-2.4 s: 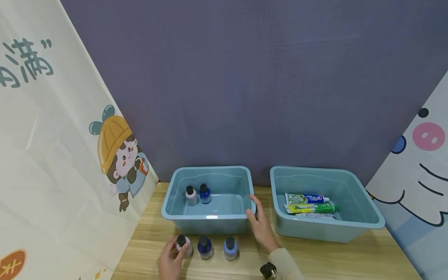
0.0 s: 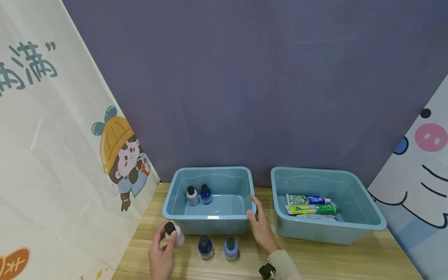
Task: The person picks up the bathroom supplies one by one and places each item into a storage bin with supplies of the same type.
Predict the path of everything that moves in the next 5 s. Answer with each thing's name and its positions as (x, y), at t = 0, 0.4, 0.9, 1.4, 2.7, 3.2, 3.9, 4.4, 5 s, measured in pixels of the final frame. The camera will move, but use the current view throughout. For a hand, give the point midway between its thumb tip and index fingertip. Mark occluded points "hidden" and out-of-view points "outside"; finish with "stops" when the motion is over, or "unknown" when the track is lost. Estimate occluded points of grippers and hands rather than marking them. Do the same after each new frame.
pale pink bottle with black cap: (174, 234) (175, 232) (175, 228) (175, 220) (182, 195) (187, 194) (185, 194) (187, 196) (188, 201)
left hand: (172, 228) (172, 224) (169, 220) (171, 213) (183, 186) (186, 185) (186, 185) (186, 190) (185, 195)

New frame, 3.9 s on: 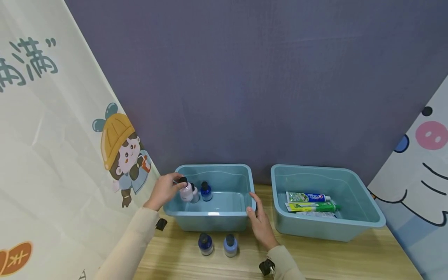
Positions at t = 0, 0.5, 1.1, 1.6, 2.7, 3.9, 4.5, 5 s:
pale pink bottle with black cap: (185, 191) (187, 193) (188, 198) (188, 199) (197, 209) stops
left hand: (186, 182) (187, 187) (185, 192) (185, 191) (190, 189) (195, 225) (209, 238) (209, 239)

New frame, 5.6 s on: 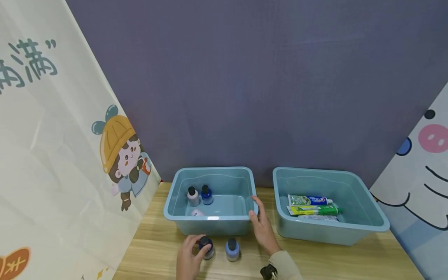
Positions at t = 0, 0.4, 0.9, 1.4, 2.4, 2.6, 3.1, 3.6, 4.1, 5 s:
dark blue bottle with black cap: (206, 247) (206, 243) (206, 240) (204, 236) (204, 226) (205, 224) (202, 219) (201, 211) (199, 200) (199, 189)
left hand: (209, 243) (209, 240) (208, 235) (206, 230) (205, 220) (205, 217) (203, 211) (202, 203) (201, 192) (202, 180)

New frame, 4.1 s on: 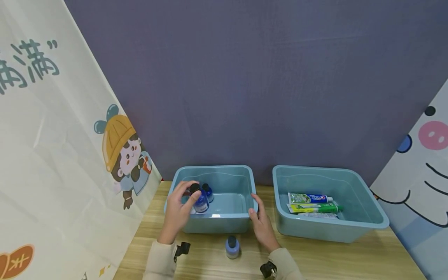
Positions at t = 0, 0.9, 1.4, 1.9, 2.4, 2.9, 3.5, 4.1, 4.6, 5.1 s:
dark blue bottle with black cap: (199, 198) (198, 187) (200, 186) (203, 185) (204, 186) (204, 190) (205, 193) (207, 198) (230, 209) (230, 209)
left hand: (201, 190) (202, 178) (205, 177) (207, 176) (208, 178) (208, 182) (209, 187) (207, 191) (206, 190) (204, 187)

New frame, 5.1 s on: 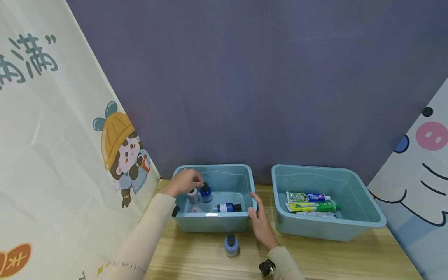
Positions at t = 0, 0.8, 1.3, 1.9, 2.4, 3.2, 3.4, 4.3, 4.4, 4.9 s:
left hand: (204, 186) (205, 195) (207, 215) (225, 233) (236, 237) (237, 241) (236, 242) (232, 240) (231, 239) (227, 236)

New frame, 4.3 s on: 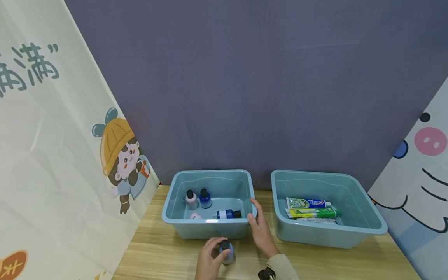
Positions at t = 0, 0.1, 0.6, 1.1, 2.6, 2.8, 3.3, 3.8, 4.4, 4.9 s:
light blue bottle with black cap: (227, 251) (226, 251) (223, 247) (221, 245) (213, 237) (213, 236) (211, 235) (208, 231) (208, 225) (207, 222)
left hand: (230, 247) (230, 246) (226, 242) (225, 241) (217, 231) (216, 230) (214, 228) (212, 224) (210, 217) (210, 213)

